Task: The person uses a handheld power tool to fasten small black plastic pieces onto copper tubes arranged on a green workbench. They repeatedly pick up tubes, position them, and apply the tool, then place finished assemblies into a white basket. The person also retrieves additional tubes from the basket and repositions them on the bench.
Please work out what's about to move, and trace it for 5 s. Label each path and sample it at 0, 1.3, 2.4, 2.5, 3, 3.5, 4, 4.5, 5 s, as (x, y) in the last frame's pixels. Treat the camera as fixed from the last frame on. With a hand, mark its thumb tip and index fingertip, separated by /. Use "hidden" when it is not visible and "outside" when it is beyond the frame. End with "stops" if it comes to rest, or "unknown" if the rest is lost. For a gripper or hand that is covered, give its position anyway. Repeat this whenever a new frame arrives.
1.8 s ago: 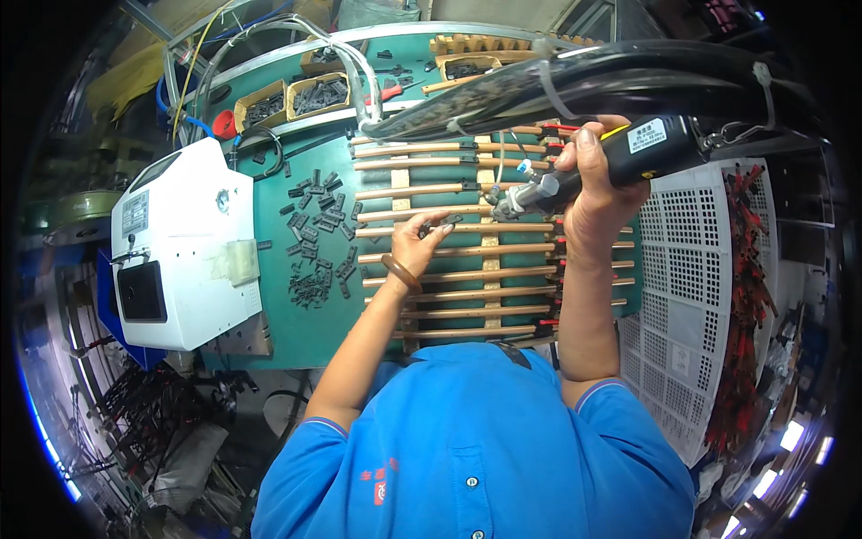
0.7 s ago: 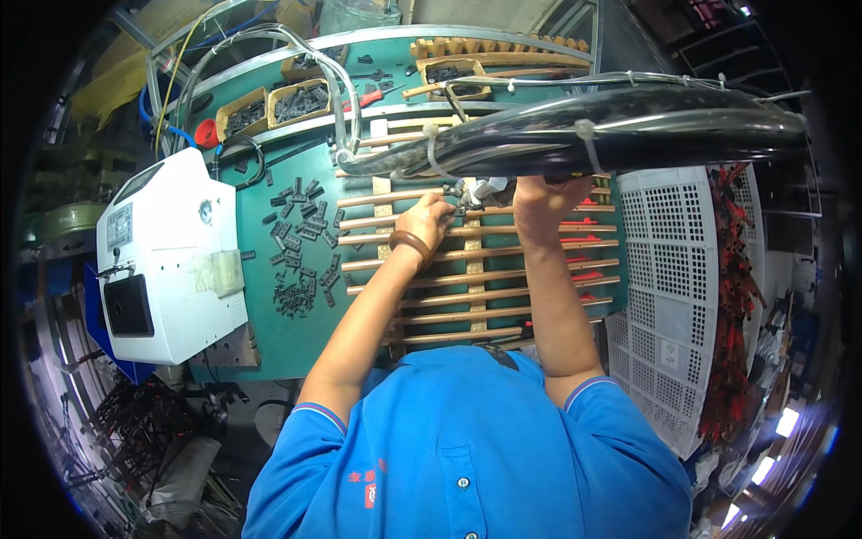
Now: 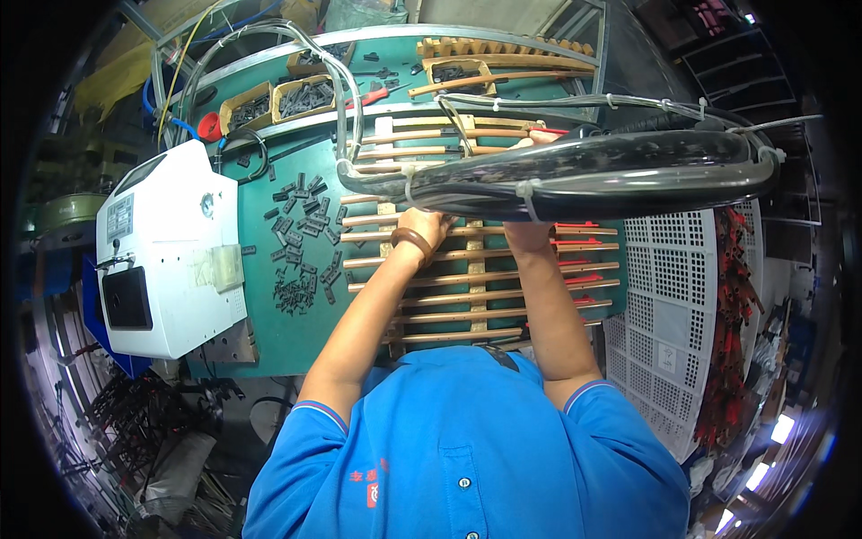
black power screwdriver: (532, 195) (527, 178) (604, 181) (604, 194) (601, 200) (585, 216) (567, 220) (563, 226) (557, 237)
left hand: (451, 220)/(448, 211) (452, 215)/(447, 206) (410, 240)/(428, 231) (414, 250)/(439, 243) (450, 264)/(450, 248) (325, 278)/(316, 272) (311, 282)/(303, 278) (415, 285)/(406, 286) (434, 278)/(442, 277)
right hand: (501, 168)/(533, 149) (500, 153)/(512, 145) (583, 155)/(604, 129) (579, 166)/(601, 138) (574, 173)/(597, 144) (572, 184)/(587, 156) (551, 191)/(566, 162) (542, 204)/(555, 169) (533, 213)/(551, 179)

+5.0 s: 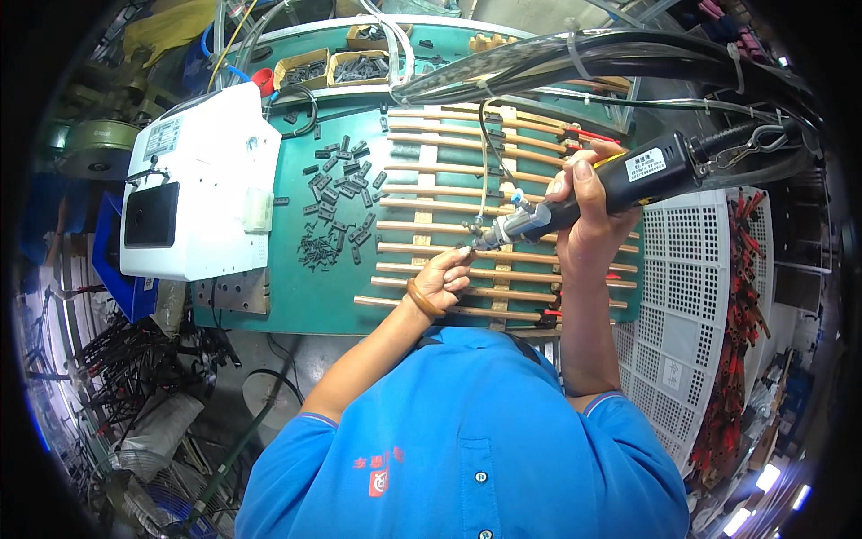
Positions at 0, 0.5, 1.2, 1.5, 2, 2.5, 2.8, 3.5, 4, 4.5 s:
black power screwdriver: (597, 193) (617, 184) (627, 166) (625, 161) (599, 169) (589, 173) (582, 175) (572, 179) (569, 178) (551, 181)
left hand: (463, 250)/(470, 252) (461, 241)/(459, 236) (483, 210)/(479, 200) (484, 214)/(485, 203) (487, 219)/(485, 209) stops
right hand: (577, 169)/(594, 143) (603, 158)/(618, 136) (611, 141)/(629, 124) (606, 138)/(624, 123) (573, 146)/(598, 129) (564, 146)/(591, 129) (556, 150)/(582, 132) (546, 154)/(568, 145) (549, 152)/(563, 151) (532, 161)/(547, 152)

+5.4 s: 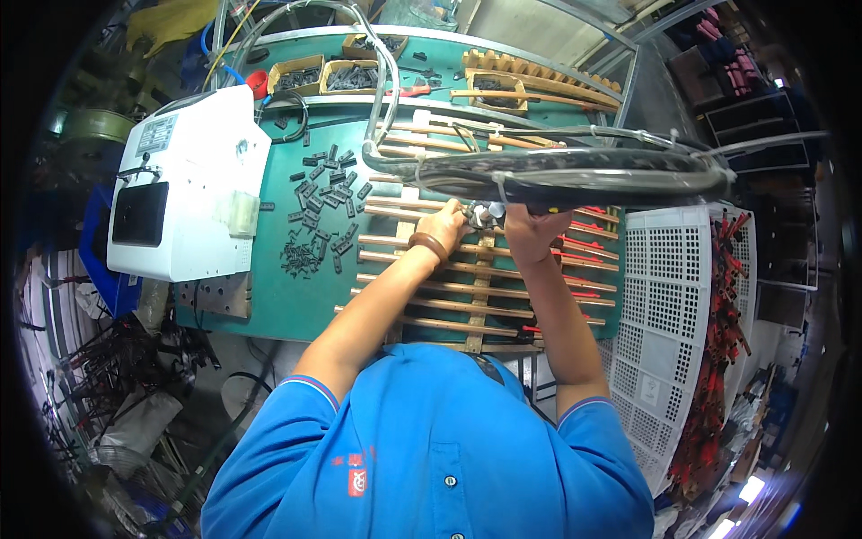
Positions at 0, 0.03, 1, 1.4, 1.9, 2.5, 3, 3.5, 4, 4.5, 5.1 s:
black power screwdriver: (528, 206) (529, 203) (541, 203) (546, 180) (627, 182) (611, 208) (574, 225) (596, 216) (589, 224) (582, 230) (578, 232)
left hand: (466, 230)/(460, 223) (466, 230)/(461, 223) (471, 229)/(465, 220) (469, 228)/(465, 220) (420, 218)/(422, 214) (434, 252)/(444, 252) (316, 231)/(315, 233) (335, 222)/(332, 220) (459, 272)/(461, 266) (454, 271)/(455, 266) (456, 279)/(462, 277)
right hand: (512, 182)/(532, 177) (513, 180)/(528, 179) (519, 184)/(528, 183) (517, 168)/(536, 159) (622, 148)/(636, 136) (599, 177)/(619, 162) (566, 196)/(582, 176) (584, 189)/(600, 176) (578, 200)/(595, 179) (567, 204)/(584, 183) (561, 209)/(580, 188)

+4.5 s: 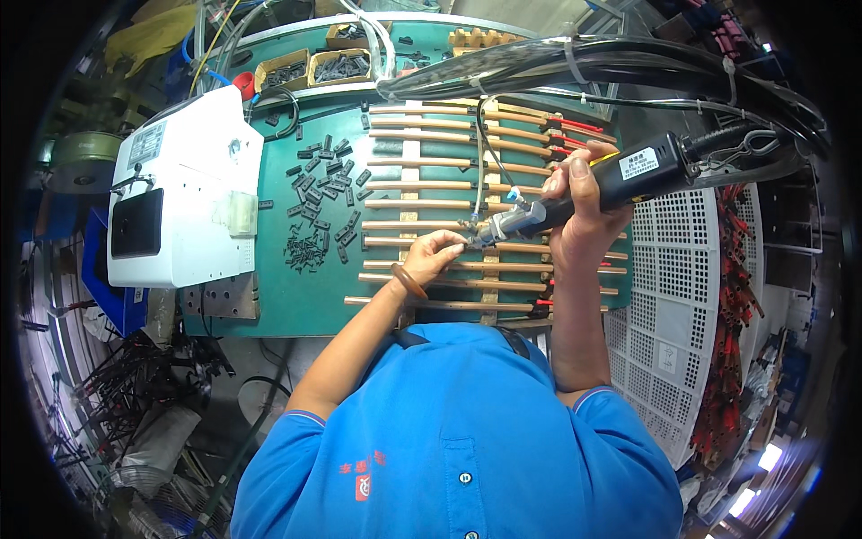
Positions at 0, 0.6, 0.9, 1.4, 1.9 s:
black power screwdriver: (590, 191) (586, 194) (596, 194) (606, 200) (606, 205)
left hand: (461, 249)/(462, 244) (464, 256)/(470, 254) (442, 244)/(451, 240) (427, 250)/(436, 240) (425, 249)/(433, 236)
right hand: (573, 166)/(588, 144) (567, 171)/(584, 149) (580, 168)/(596, 150) (597, 172)/(614, 153) (594, 177)/(611, 160)

